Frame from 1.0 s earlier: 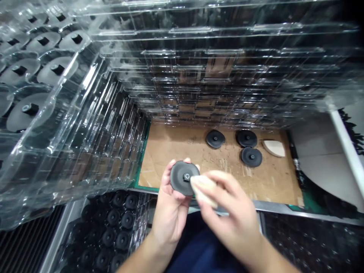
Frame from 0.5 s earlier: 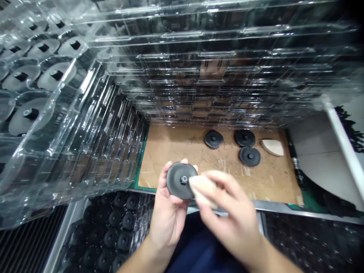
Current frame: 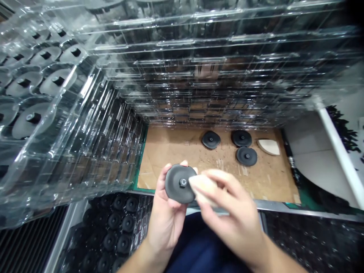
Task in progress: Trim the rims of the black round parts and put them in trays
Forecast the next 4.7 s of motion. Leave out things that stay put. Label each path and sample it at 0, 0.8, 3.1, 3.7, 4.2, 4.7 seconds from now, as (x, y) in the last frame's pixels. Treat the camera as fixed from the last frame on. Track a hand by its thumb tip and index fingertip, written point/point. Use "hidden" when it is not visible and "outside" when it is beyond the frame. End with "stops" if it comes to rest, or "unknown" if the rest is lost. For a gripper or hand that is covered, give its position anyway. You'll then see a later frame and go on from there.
black round plastic part: (181, 184) (182, 187) (195, 207) (201, 203) (201, 213) hidden
beige wedge-shaped sponge: (203, 190) (207, 192) (193, 176) (211, 223) (204, 186) hidden
left hand: (184, 197)/(169, 168) (186, 199)/(170, 170) (186, 221)/(198, 177) (199, 210)/(205, 180) (199, 221)/(203, 184) unknown
right hand: (204, 199)/(191, 190) (204, 203)/(193, 191) (206, 190)/(186, 180) (238, 227)/(206, 206) (204, 197)/(184, 200) (198, 189)/(178, 190)

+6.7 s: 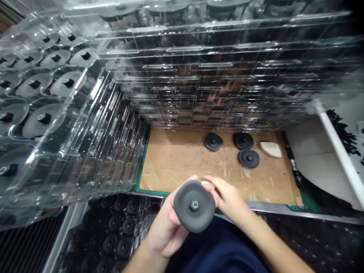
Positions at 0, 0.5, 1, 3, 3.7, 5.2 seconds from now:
black round plastic part: (195, 206) (201, 212) hidden (188, 220) (183, 184) (195, 194)
beige wedge-shaped sponge: hidden (205, 194) hidden hidden (188, 173) hidden
left hand: (187, 213)/(195, 181) (204, 212)/(209, 184) unknown
right hand: (211, 179)/(204, 175) (208, 198)/(186, 203) (207, 206)/(184, 212) (188, 186)/(170, 192) (198, 180)/(187, 167) (212, 183)/(204, 181)

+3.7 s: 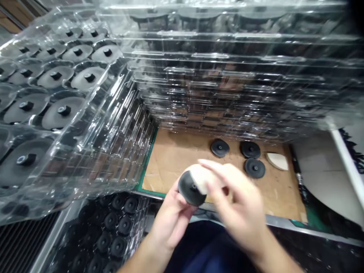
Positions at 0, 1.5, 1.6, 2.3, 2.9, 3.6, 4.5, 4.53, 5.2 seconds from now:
black round plastic part: (192, 188) (202, 199) (202, 204) (211, 232) (227, 235) (230, 247) (261, 255) (262, 255) (255, 254)
left hand: (186, 191)/(189, 172) (206, 222)/(184, 176) (205, 220)/(183, 175) (220, 256)/(193, 171) outside/(212, 183) outside/(212, 183) outside/(247, 204) outside/(249, 204) outside/(252, 203)
right hand: (210, 186)/(198, 172) (219, 189)/(210, 186) (223, 189)/(216, 185) (220, 247)/(217, 241) (237, 248)/(233, 244) (245, 268)/(250, 264) outside outside outside

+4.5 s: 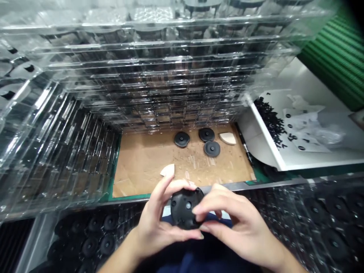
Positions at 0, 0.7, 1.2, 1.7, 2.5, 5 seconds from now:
black round plastic part: (187, 209) (187, 211) (178, 205) (179, 209) (185, 217) hidden
left hand: (198, 247)/(169, 173) (199, 251)/(178, 173) (189, 243)/(173, 168) (182, 243)/(182, 171) (192, 256)/(187, 174) unknown
right hand: (201, 229)/(195, 217) (194, 227)/(191, 225) (189, 222)/(187, 214) (187, 223)/(186, 213) (194, 234)/(196, 221) (268, 177)/(279, 161)

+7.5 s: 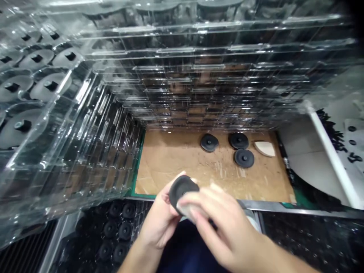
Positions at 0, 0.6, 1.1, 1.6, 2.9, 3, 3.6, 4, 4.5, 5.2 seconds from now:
beige wedge-shaped sponge: (188, 211) (200, 184) (205, 172) (174, 182) (179, 209) (187, 198) (203, 176) (178, 194) (184, 196) (192, 198)
black round plastic part: (184, 193) (182, 192) (180, 191) (180, 196) (192, 208) (194, 209) (175, 184) (183, 189) (185, 191) (181, 189)
right hand: (187, 202)/(172, 197) (194, 202)/(171, 207) (203, 172)/(196, 167) (192, 188)/(180, 179) (191, 205)/(173, 211) (197, 184)/(179, 185) (203, 180)/(199, 171) (190, 196)/(177, 188) (186, 200)/(171, 195) (203, 202)/(189, 194)

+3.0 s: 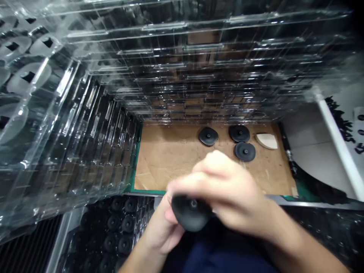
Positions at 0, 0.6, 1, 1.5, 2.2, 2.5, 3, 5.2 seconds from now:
beige wedge-shaped sponge: (185, 197) (204, 172) (175, 193) (181, 195) (190, 196) (184, 198) (205, 180) (165, 212)
black round plastic part: (192, 209) (175, 182) (182, 186) (183, 189) (180, 187) (175, 182) (168, 175) hidden
left hand: (175, 204)/(191, 175) (164, 185)/(173, 166) (181, 191)/(177, 168) (183, 200)/(182, 173) (176, 193)/(173, 167) (173, 185)/(170, 165) (162, 180)/(163, 159) unknown
right hand: (194, 183)/(176, 183) (203, 176)/(199, 167) (188, 194)/(174, 187) (183, 200)/(167, 194) (202, 201)/(187, 193) (193, 195)/(180, 190) (204, 177)/(200, 176) (181, 200)/(166, 200)

